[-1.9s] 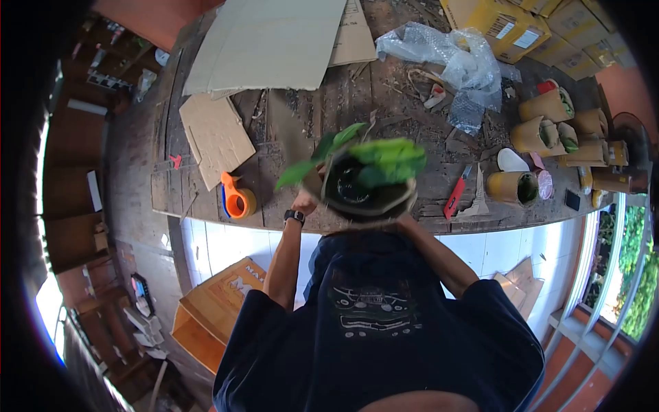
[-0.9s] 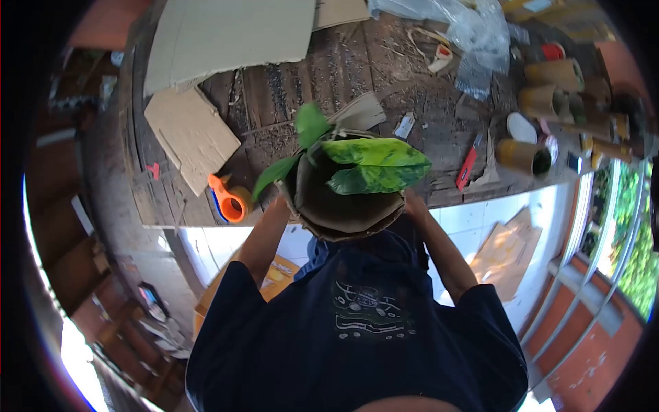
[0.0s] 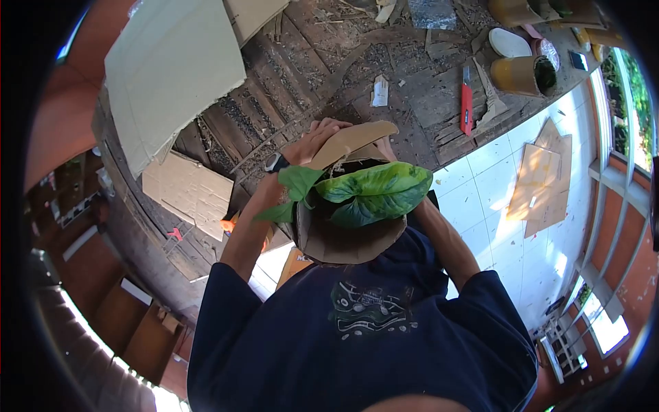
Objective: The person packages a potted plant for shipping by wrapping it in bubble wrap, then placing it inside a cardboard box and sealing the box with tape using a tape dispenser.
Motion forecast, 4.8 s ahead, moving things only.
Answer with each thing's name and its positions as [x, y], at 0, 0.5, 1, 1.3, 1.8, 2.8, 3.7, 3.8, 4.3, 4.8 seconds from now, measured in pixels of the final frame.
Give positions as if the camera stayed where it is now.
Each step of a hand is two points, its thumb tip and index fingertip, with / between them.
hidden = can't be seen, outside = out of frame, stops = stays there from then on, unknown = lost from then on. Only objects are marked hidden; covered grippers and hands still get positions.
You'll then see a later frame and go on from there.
leafy potted plant in cardboard sleeve: [350, 201] [355, 197] [367, 190] [368, 182] [352, 187] [345, 193] [343, 177] [346, 181] [343, 185] [338, 188]
left hand: [334, 140]/[351, 127] [336, 135]/[350, 124] [317, 114]/[328, 107] [292, 205]/[278, 170] [302, 208]/[291, 197] [350, 249]/[356, 232] [365, 223]/[367, 205] [347, 232]/[343, 211] [345, 232]/[337, 233] [360, 245]/[344, 249]
right hand: [355, 167]/[360, 135] [362, 158]/[366, 127] [367, 171]/[365, 141] [362, 171]/[358, 141] [361, 175]/[350, 146] [376, 154]/[346, 148] [364, 179]/[349, 143] [365, 180]/[350, 145] [362, 184]/[345, 150] [366, 181]/[348, 151]

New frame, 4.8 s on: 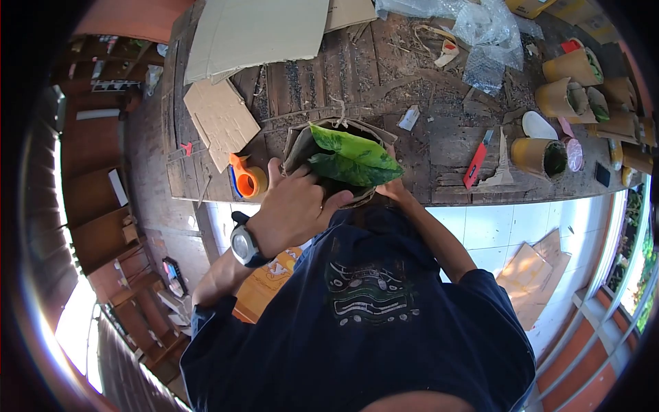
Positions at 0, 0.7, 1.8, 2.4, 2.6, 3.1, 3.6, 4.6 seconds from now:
leafy potted plant in cardboard sleeve: [338, 162] [342, 160] [341, 163] [327, 99] [330, 103] [322, 108] [337, 108] [351, 105]
left hand: [330, 197]/[316, 197] [351, 181]/[354, 159] [331, 198]/[308, 172] [354, 141]/[333, 124] [355, 140]/[319, 128] [360, 149]/[315, 124] [369, 154]/[319, 125] [384, 156]/[332, 124]
right hand: [363, 177]/[361, 149] [360, 176]/[362, 142] [357, 177]/[373, 137] [351, 145]/[374, 121] [345, 152]/[371, 121] [369, 144]/[370, 130] [377, 150]/[382, 150] [387, 158]/[392, 155]

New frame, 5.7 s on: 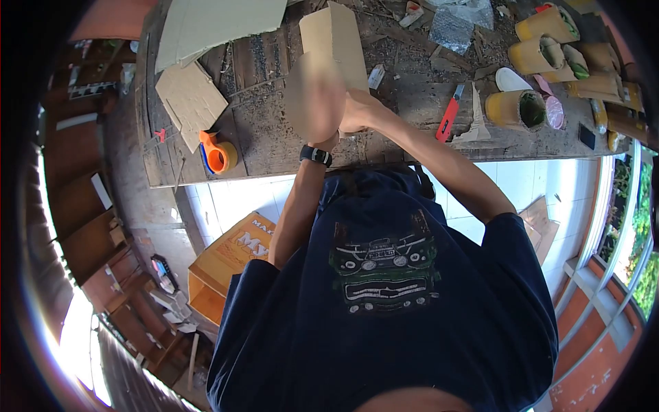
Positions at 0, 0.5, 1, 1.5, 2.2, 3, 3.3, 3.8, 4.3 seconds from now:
leafy potted plant in cardboard sleeve: [336, 57] [339, 64] [329, 67] [298, 73] [274, 74] [256, 97] [242, 111] [244, 91] [263, 116]
orange and blue tape dispenser: [217, 153] [217, 153] [217, 153] [217, 153] [217, 153] [217, 153] [215, 150] [208, 143] [269, 82]
left hand: [337, 84]/[329, 78] [340, 92]/[337, 96] [316, 100]/[296, 79] [284, 115]/[282, 108] [301, 135]/[256, 106] [259, 126]/[239, 120] [243, 128]/[231, 126] [238, 133]/[232, 130] [255, 139]/[248, 135]
right hand: [349, 126]/[348, 116] [343, 109]/[363, 73] [332, 106]/[351, 82] [288, 112]/[335, 87] [265, 111]/[293, 96] [195, 162]/[199, 152] [207, 168]/[220, 157] [201, 143]/[209, 146] [270, 100]/[269, 87]

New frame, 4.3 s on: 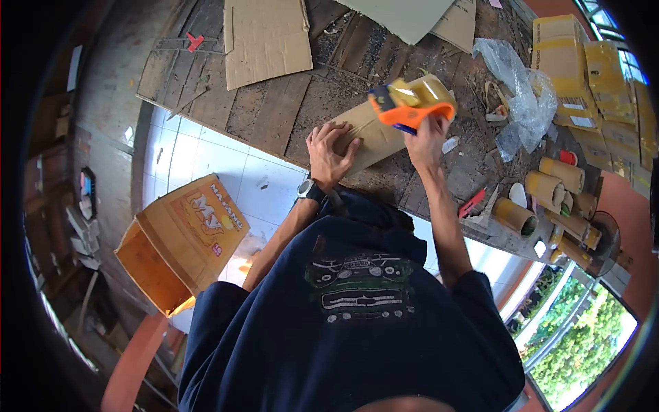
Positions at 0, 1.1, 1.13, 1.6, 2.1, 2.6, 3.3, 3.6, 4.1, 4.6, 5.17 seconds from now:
leafy potted plant in cardboard sleeve: [383, 129] [377, 126] [376, 126] [380, 117] [370, 133] [370, 115] [380, 128] [382, 123] [385, 125] stops
orange and blue tape dispenser: [412, 105] [388, 114] [383, 121] [357, 129] [336, 115] [354, 138] [359, 144] [374, 147] [369, 140] [365, 146] [369, 157]
left hand: [359, 142]/[348, 130] [356, 147]/[336, 127] [355, 148]/[335, 127] [351, 164]/[325, 127] [357, 169]/[324, 136] [352, 165]/[319, 129] [354, 170]/[338, 134] [358, 168]/[340, 133] [361, 180]/[340, 139] [361, 176]/[345, 142] [360, 177]/[349, 149]
right hand: [401, 120]/[414, 112] [391, 120]/[383, 131] [390, 119]/[381, 133] [357, 107]/[357, 122] [319, 98]/[326, 110] [337, 117]/[345, 133] [344, 123]/[354, 141] [362, 122]/[368, 137] [361, 115]/[363, 129] [353, 124]/[358, 140] [360, 138]/[365, 158]

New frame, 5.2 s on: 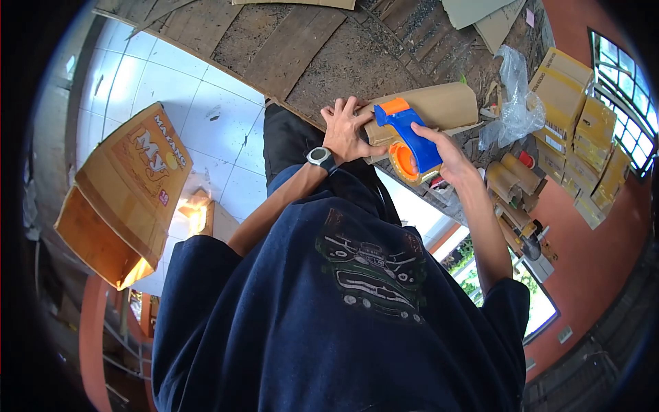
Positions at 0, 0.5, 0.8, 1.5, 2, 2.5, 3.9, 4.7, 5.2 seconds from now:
leafy potted plant in cardboard sleeve: [424, 113] [429, 135] [431, 144] [442, 139] [427, 113] [440, 83] outside outside outside
orange and blue tape dispenser: [409, 140] [423, 187] [401, 189] [409, 176] [391, 166] [400, 139] [392, 34] outside [377, 22]
left hand: [382, 150]/[376, 117] [382, 160]/[389, 127] [382, 169]/[397, 136] [376, 173]/[421, 126] [367, 138]/[401, 82] [385, 107]/[420, 51] [363, 17]/outside outside outside
right hand: [414, 124]/[407, 141] [432, 185]/[417, 195] [406, 194]/[392, 197] [416, 184]/[399, 179] [396, 173]/[384, 176] [407, 146]/[388, 153] [402, 36]/[384, 56] outside/[376, 9] [386, 22]/[384, 47]

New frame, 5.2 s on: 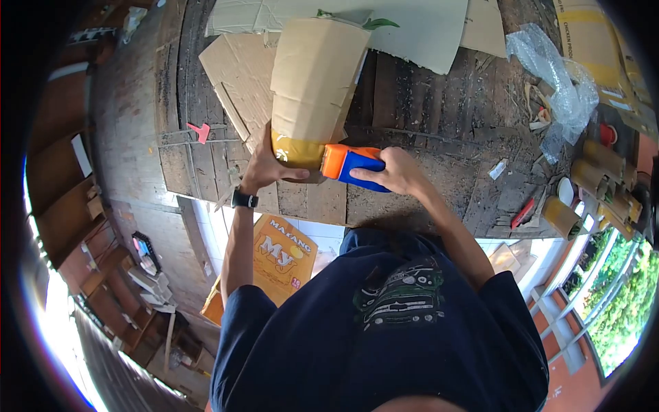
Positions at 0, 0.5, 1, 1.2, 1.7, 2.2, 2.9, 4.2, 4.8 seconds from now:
leafy potted plant in cardboard sleeve: [313, 91] [284, 95] [239, 84] [229, 88] [207, 92] [176, 94] [157, 100] [155, 164] [368, 190]
orange and blue tape dispenser: [353, 167] [348, 162] [293, 146] [282, 142] [262, 143] [206, 143] [215, 143] [266, 99] [266, 99]
left hand: [307, 170]/[275, 112] [283, 176]/[244, 111] [266, 156]/[209, 109] [239, 161]/[198, 110] [222, 156]/[178, 112] [199, 155]/[156, 123] [162, 154]/[145, 115] [192, 185]/[183, 173] [329, 208]/[323, 171]
right hand: [353, 174]/[377, 173] [345, 174]/[367, 175] [288, 157]/[319, 153] [269, 153]/[302, 149] [253, 154]/[283, 144] [193, 154]/[225, 144] [184, 159]/[208, 165] [165, 199]/[154, 152] [334, 217]/[358, 183]

